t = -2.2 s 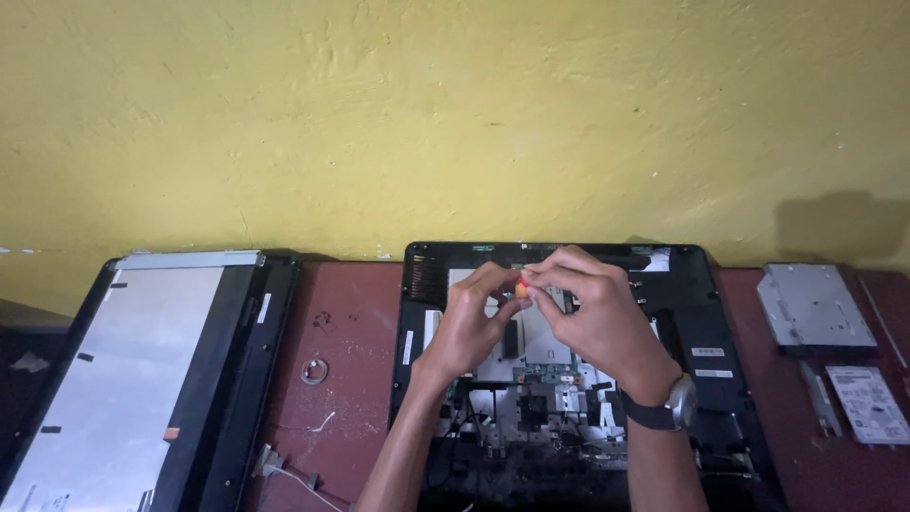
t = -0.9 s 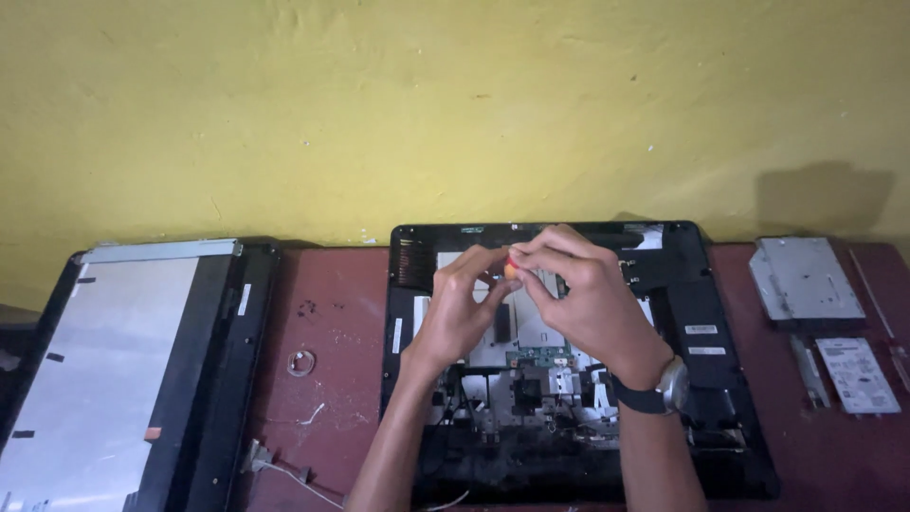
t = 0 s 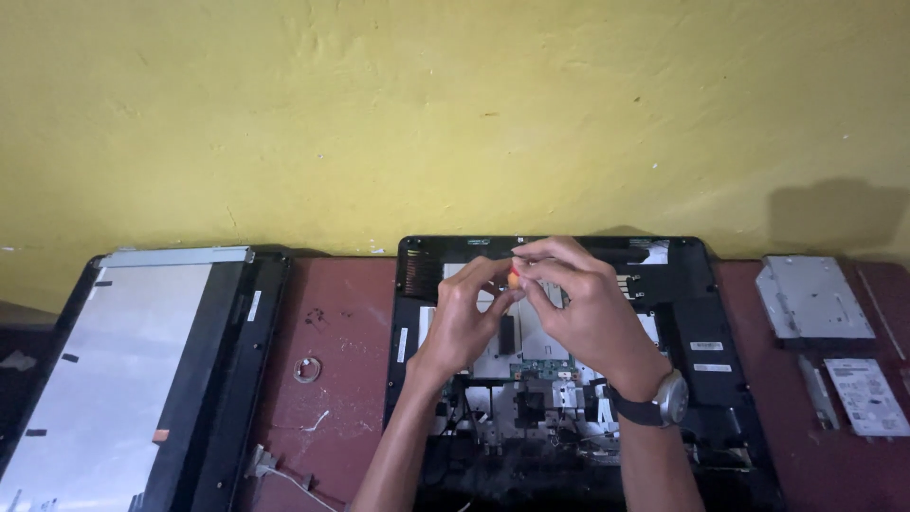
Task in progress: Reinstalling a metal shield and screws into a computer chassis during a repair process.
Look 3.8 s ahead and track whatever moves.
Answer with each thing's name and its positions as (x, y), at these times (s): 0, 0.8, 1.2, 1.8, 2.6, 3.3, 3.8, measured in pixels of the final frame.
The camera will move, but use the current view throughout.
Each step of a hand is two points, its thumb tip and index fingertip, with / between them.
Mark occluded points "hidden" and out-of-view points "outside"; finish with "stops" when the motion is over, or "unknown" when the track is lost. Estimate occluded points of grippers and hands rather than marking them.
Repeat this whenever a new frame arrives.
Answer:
orange and red screwdriver: (513, 279) (516, 276) (517, 274) (513, 278) (607, 302) (760, 366) (764, 357)
left hand: (517, 295)/(520, 260) (521, 292)/(521, 259) (522, 293)/(527, 258) (518, 295)/(520, 240) (495, 291)/(481, 225) outside (523, 510)/(524, 503)
right hand: (519, 282)/(511, 276) (516, 278)/(515, 276) (519, 275)/(521, 274) (514, 281)/(510, 276) (618, 317)/(619, 312) (765, 384)/(765, 369) (766, 377)/(774, 366)

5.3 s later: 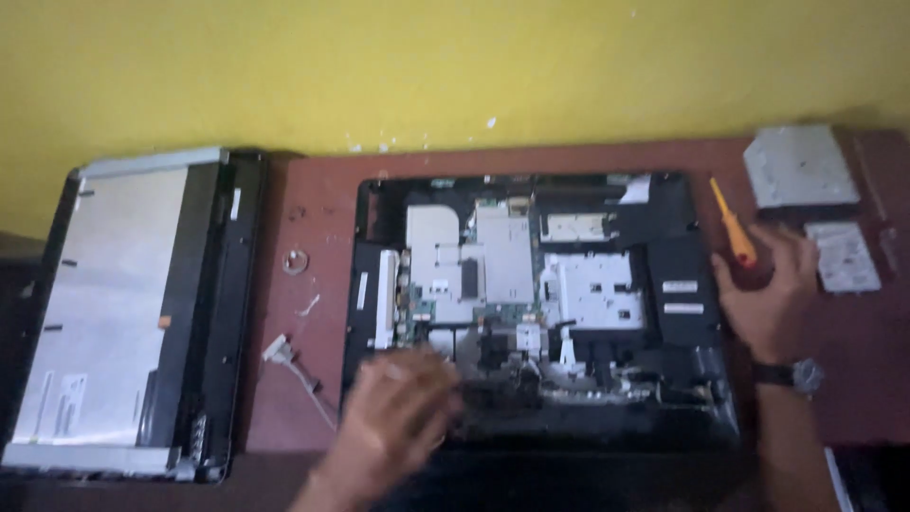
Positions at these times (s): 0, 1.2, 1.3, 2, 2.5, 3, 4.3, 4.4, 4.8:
narrow green circuit board in grey sleeve: (798, 323) (798, 323) (798, 323) (786, 242) (709, 300) (593, 346) (414, 453) (426, 430) (459, 381)
small coiled cable: (294, 262) (294, 262) (294, 262) (294, 262) (294, 262) (290, 298) (486, 284) (488, 287) (503, 291)
left hand: (457, 405)/(454, 377) (443, 409)/(456, 394) (445, 410)/(460, 392) (474, 462)/(487, 444) (478, 451)/(474, 445) (270, 314)/(279, 305) (429, 352)/(402, 278) (441, 345)/(409, 268) (451, 330)/(421, 269)
right hand: (723, 255)/(750, 229) (777, 249)/(793, 235) (811, 258)/(826, 246) (788, 247)/(807, 252) (723, 294)/(726, 275) (616, 318)/(632, 297) (477, 316)/(479, 324) (467, 327)/(473, 309) (490, 306)/(500, 303)

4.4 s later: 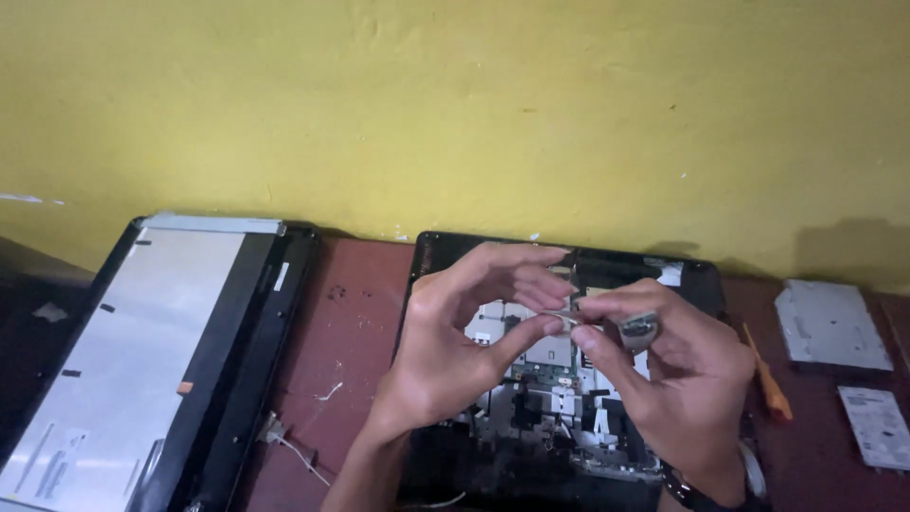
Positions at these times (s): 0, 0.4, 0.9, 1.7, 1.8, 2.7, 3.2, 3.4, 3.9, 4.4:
narrow green circuit board in grey sleeve: (638, 331) (650, 320) (640, 319) (669, 332) (666, 330) (675, 376) (660, 402) (644, 398) (660, 372) (643, 292)
small coiled cable: (564, 317) (574, 321) (576, 321) (590, 323) (590, 324) (589, 329) (582, 364) (577, 361) (579, 322) (565, 313)
left hand: (568, 329)/(561, 255) (568, 325)/(562, 261) (561, 318)/(559, 239) (583, 324)/(585, 300) (581, 324)/(586, 300) (573, 326)/(566, 309) (565, 361)/(573, 339) (568, 354)/(570, 331) (565, 310)/(559, 297) (573, 307)/(568, 293)
right hand: (579, 325)/(587, 310) (594, 315)/(602, 314) (594, 315)/(588, 309) (606, 317)/(615, 315) (605, 318)/(615, 312) (643, 398)/(628, 330) (620, 405)/(614, 355) (634, 410)/(596, 352) (611, 351)/(615, 315) (629, 323)/(628, 251)

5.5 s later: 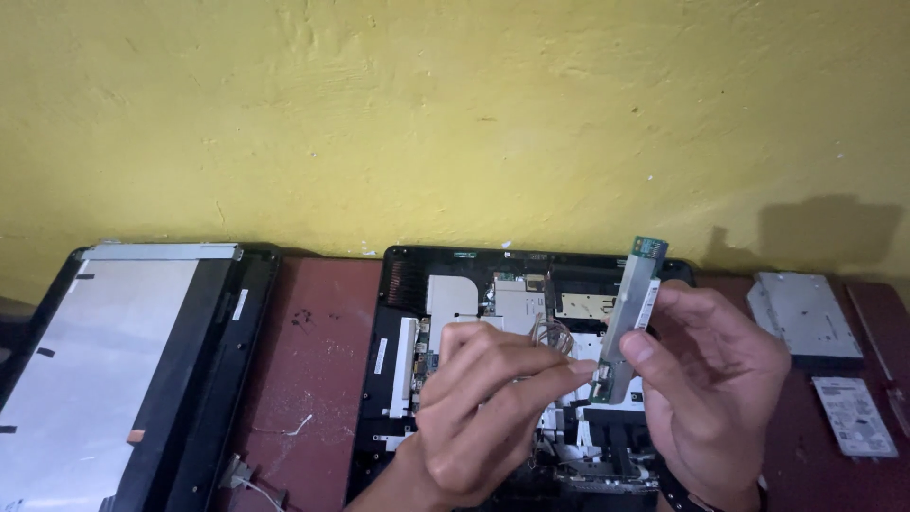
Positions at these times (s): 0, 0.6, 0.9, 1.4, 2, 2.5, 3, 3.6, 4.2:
narrow green circuit board in grey sleeve: (627, 321) (635, 376) (606, 400) (610, 399) (595, 388) (644, 324) (626, 378) (616, 379) (661, 330)
small coiled cable: (552, 338) (555, 369) (520, 344) (520, 340) (520, 330) (534, 332) (540, 324) (546, 334) (570, 348)
left hand: (548, 380)/(582, 363) (554, 361)/(547, 352) (537, 352)/(524, 354) (536, 345)/(527, 344) (531, 340)/(523, 339) (553, 352)/(542, 319) (514, 359)/(507, 325) (542, 358)/(547, 326) (552, 369)/(561, 363)
right hand: (626, 340)/(649, 294) (601, 372)/(610, 356) (628, 439)/(625, 414) (620, 436)/(622, 402) (595, 411)/(605, 393) (619, 332)/(657, 299) (553, 371)/(568, 359) (557, 355)/(565, 353) (651, 359)/(638, 335)

